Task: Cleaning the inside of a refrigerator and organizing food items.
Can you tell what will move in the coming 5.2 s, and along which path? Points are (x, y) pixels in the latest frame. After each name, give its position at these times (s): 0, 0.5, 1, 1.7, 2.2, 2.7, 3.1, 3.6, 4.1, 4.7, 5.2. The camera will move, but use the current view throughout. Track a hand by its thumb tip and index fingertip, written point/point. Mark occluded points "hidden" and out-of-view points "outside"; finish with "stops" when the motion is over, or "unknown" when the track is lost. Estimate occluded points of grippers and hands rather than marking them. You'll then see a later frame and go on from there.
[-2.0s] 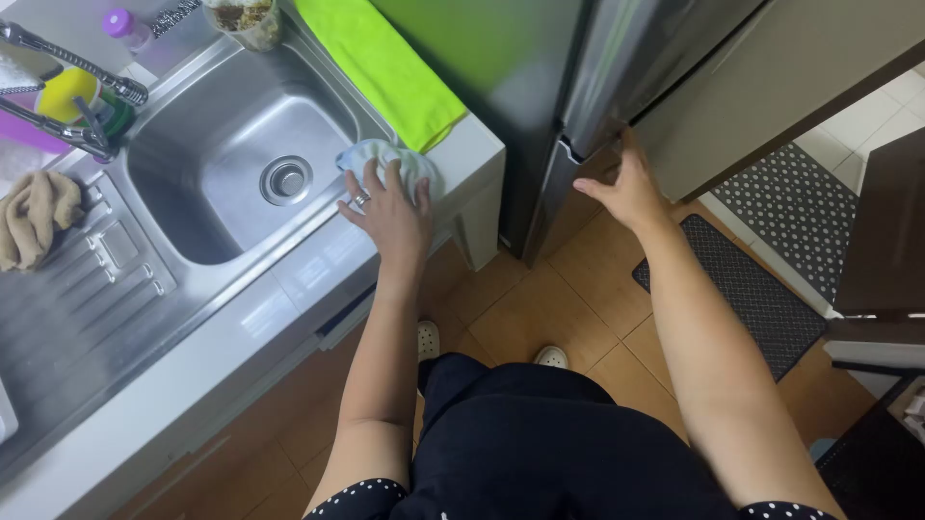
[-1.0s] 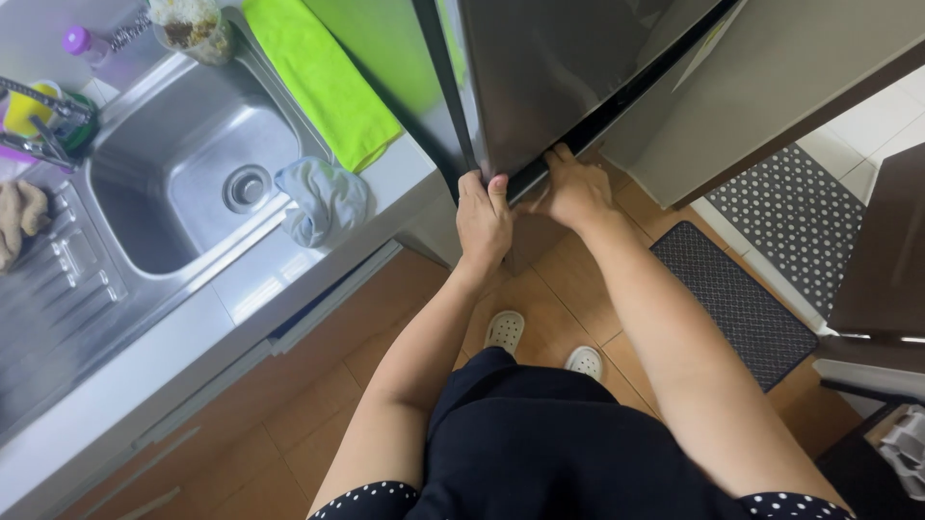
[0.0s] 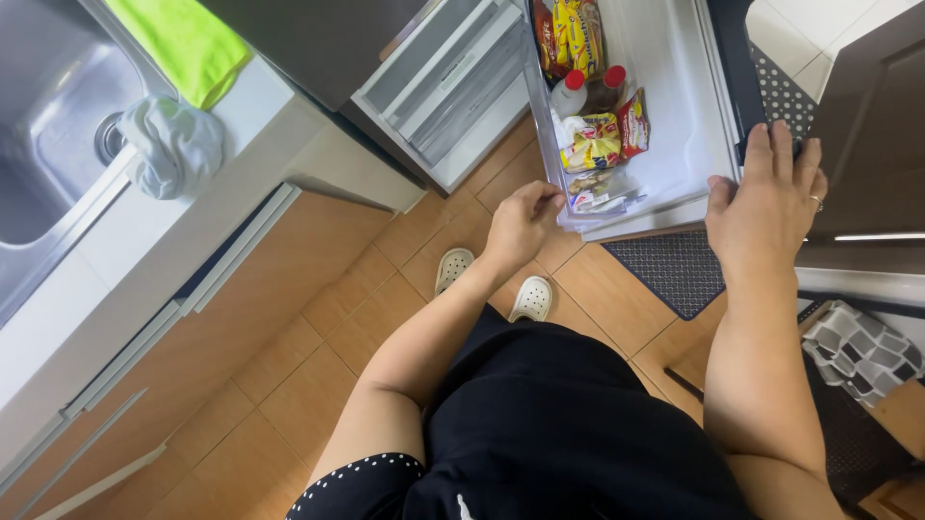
lower refrigerator door: (665, 108) (701, 74) stops
clear bottle with red cap: (568, 95) (568, 95) (599, 79) (602, 88) (596, 73) (524, 100) (440, 181) (142, 208) (72, 136) (124, 118) outside
bottle of brown liquid with red cap: (606, 91) (606, 91) (606, 91) (624, 82) (632, 88) (589, 95) (535, 154) (239, 192) (133, 142) (191, 122) outside
left hand: (562, 199)/(557, 195) (580, 144)/(577, 130) (600, 103)/(611, 70) (604, 92)/(607, 74) (581, 82)/(579, 63) (515, 103)/(494, 94) (428, 161)/(411, 149) (93, 192)/(49, 185) (67, 113)/(20, 93) (151, 162)/(84, 97) outside
right hand: (720, 186)/(759, 139) (698, 132)/(689, 108) (612, 160)/(602, 148) (619, 105)/(654, 54) (630, 82)/(648, 64) (585, 90)/(602, 60) (527, 137)/(537, 105) (226, 209)/(191, 166) (91, 129)/(46, 67) (185, 167)/(192, 105) outside

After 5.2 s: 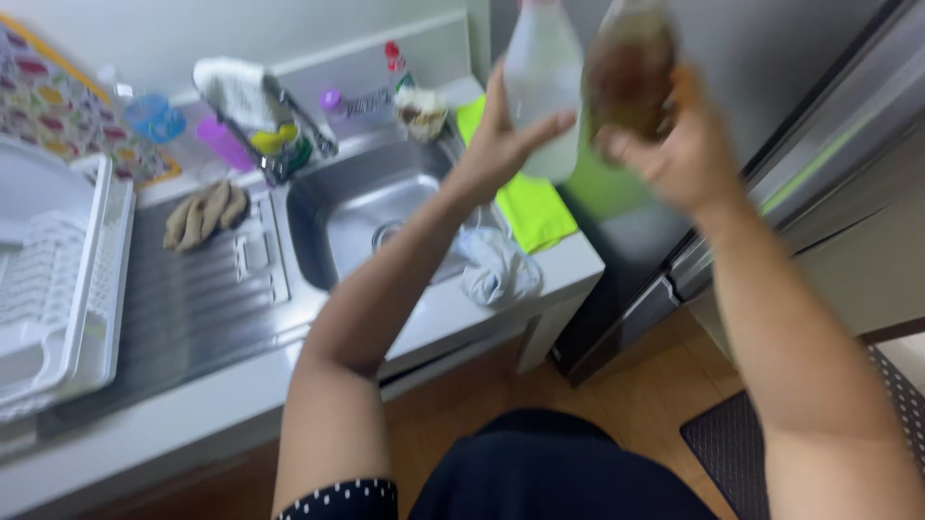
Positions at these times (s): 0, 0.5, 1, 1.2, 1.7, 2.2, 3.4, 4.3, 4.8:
lower refrigerator door: (694, 289) (694, 289) (694, 289) (694, 289) (694, 289) (694, 289) (694, 289) (694, 289) (777, 303)
clear bottle with red cap: (542, 87) (577, 52) (557, 35) (549, 21) outside outside outside hidden hidden
bottle of brown liquid with red cap: (632, 79) (686, 41) (627, 16) (620, 9) outside outside outside hidden hidden
left hand: (567, 119)/(524, 49) (603, 27)/(592, 10) (564, 12)/outside (564, 16)/outside outside outside outside (646, 308)/(642, 292) (673, 308)/(660, 297)
right hand: (607, 138)/(646, 70) (684, 38)/(691, 21) (607, 31)/outside (596, 38)/outside (577, 5)/outside (548, 10)/outside (562, 34)/outside (646, 332)/(656, 296) (697, 326)/(718, 296)

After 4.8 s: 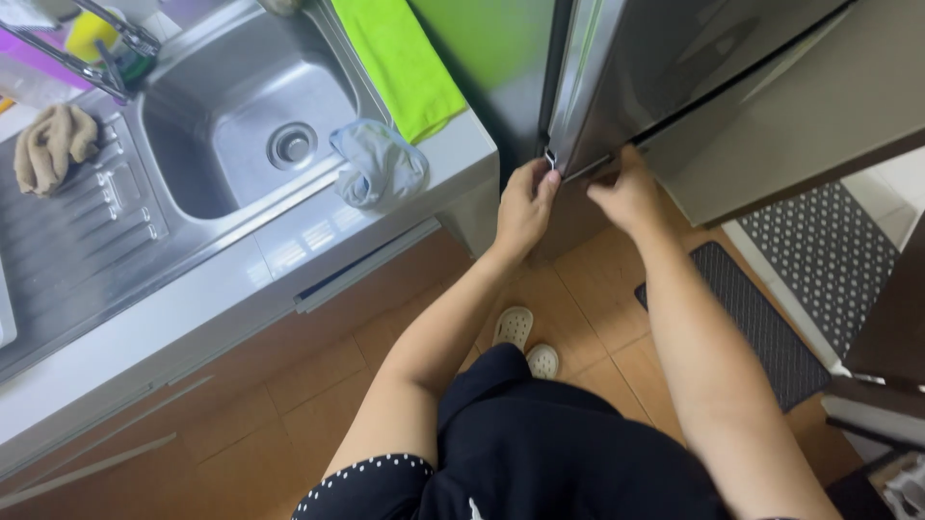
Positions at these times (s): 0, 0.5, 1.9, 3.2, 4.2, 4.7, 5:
lower refrigerator door: (636, 144) (691, 112) outside outside stops
yellow Quickchow noodle pack: hidden hidden (855, 129) (777, 129) (864, 94) (913, 76) (913, 76)
yellow Quickchow noodle pack: hidden hidden (830, 123) (754, 111) (820, 81) (847, 81) (847, 81)
red Nescafe packets: hidden hidden (702, 129) (702, 129) (702, 129) (746, 127) (773, 111)
small red sachet: hidden hidden (833, 209) (833, 209) (801, 225) (795, 224) (781, 233)
left hand: (555, 168)/(545, 158) (577, 167)/(552, 141) (798, 219)/(792, 212) (744, 157)/(722, 124) (795, 138)/(775, 102) (742, 161)/(737, 133) (744, 159)/(741, 123)
right hand: (589, 181)/(609, 141) (582, 187)/(619, 133) (923, 264)/outside (836, 235)/(844, 209) (787, 251)/(818, 233) (793, 248)/(826, 231) (782, 252)/(815, 238)

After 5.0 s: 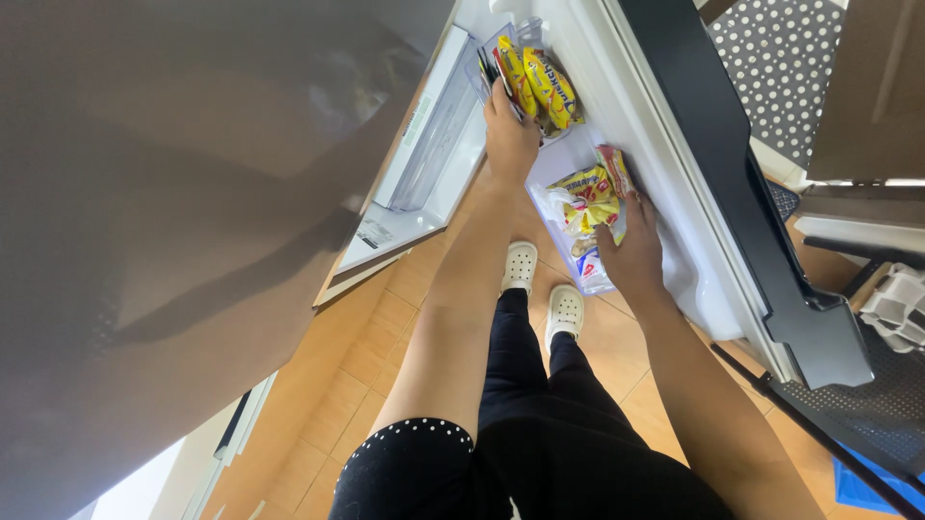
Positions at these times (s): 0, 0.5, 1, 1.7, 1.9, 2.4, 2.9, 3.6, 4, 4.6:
opened yellow and white packet: (585, 201) (585, 201) (585, 201) (585, 201) (585, 201) (585, 201) (572, 170) (553, 146) stops
small red sachet: (616, 172) (627, 178) (620, 181) (617, 160) (617, 160) (617, 160) (610, 164) (602, 150) stops
left hand: (529, 117)/(500, 79) (564, 169)/(570, 141) (558, 151)/(557, 128) (561, 122)/(558, 92) (561, 131)/(555, 106) (587, 207)/(581, 190) (592, 212)/(587, 209) (581, 226)/(582, 221) (600, 248)/(580, 233) (568, 237)/(571, 231)
right hand: (600, 229)/(632, 191) (604, 238)/(638, 200) (606, 237)/(635, 195) (594, 276)/(597, 248) (593, 283)/(595, 250) (591, 287)/(593, 255) (584, 292)/(587, 265) (582, 289)/(583, 268) (583, 295)/(578, 269) (581, 287)/(576, 270)

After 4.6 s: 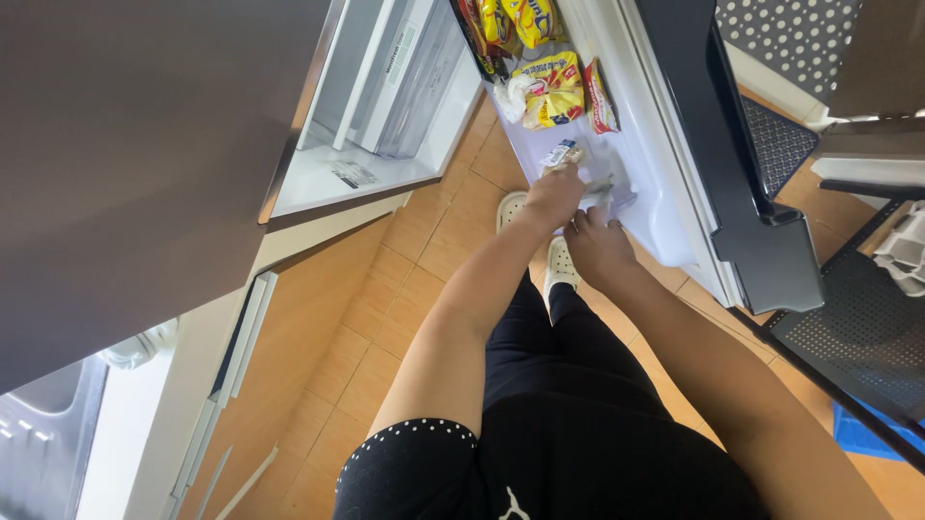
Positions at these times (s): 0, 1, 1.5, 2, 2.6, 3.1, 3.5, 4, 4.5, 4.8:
ginger root: (564, 159) (561, 160) (570, 159) (578, 152) (578, 166) (577, 179) (554, 159) (516, 184) (554, 137) (567, 149)
small clear plastic bag: (561, 153) (562, 153) (566, 153) (572, 146) (574, 160) (575, 172) (537, 138) (501, 150) (527, 130) (532, 134)
white packet with blue and red label: hidden hidden hidden (571, 200) (580, 206) (587, 186) (591, 171) stops
left hand: (568, 193)/(571, 187) (563, 205)/(566, 202) (561, 189)/(569, 181) (554, 146)/(562, 132) (577, 157)/(581, 136) (570, 178)/(565, 156) (526, 154)/(510, 114) (473, 158)/(479, 125) (530, 156)/(521, 116) (522, 141)/(529, 120)
right hand: (578, 246)/(574, 228) (588, 241)/(588, 216) (574, 240)/(582, 208) (577, 232)/(588, 203) (567, 215)/(583, 182) (574, 202)/(601, 149) (549, 200)/(571, 131) (532, 243)/(509, 178) (568, 181)/(558, 131) (581, 138)/(569, 132)

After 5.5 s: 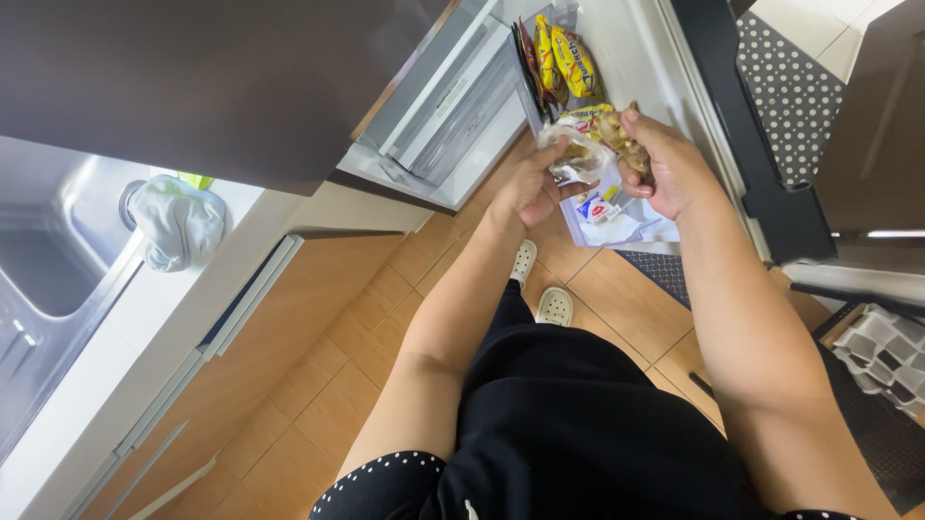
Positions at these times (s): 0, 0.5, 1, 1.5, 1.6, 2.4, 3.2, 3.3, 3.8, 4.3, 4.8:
ginger root: (623, 140) (585, 152) (591, 146) (611, 147) (618, 157) (654, 130) stops
small clear plastic bag: (574, 156) (560, 155) (561, 155) (549, 161) (554, 171) (568, 173) (566, 168) (568, 168) stops
white packet with blue and red label: (598, 209) (598, 209) (598, 209) (598, 209) (598, 209) (598, 209) (614, 179) (616, 175) (612, 173) stops
left hand: (561, 135)/(575, 130) (565, 137)/(570, 133) (560, 145)/(569, 130) (542, 156)/(549, 147) (546, 165)/(556, 160) (563, 159)/(566, 155) (560, 156)/(562, 152) (560, 156)/(562, 152) (564, 158)/(566, 154) stops
right hand: (630, 112)/(615, 117) (581, 162)/(581, 125) (575, 164)/(592, 124) (602, 170)/(604, 148) (604, 179)/(608, 162) (623, 162)/(641, 144) (621, 165)/(620, 167) (623, 168)/(617, 169) (622, 166)/(611, 145) (619, 168)/(607, 155) (611, 159)/(615, 138)

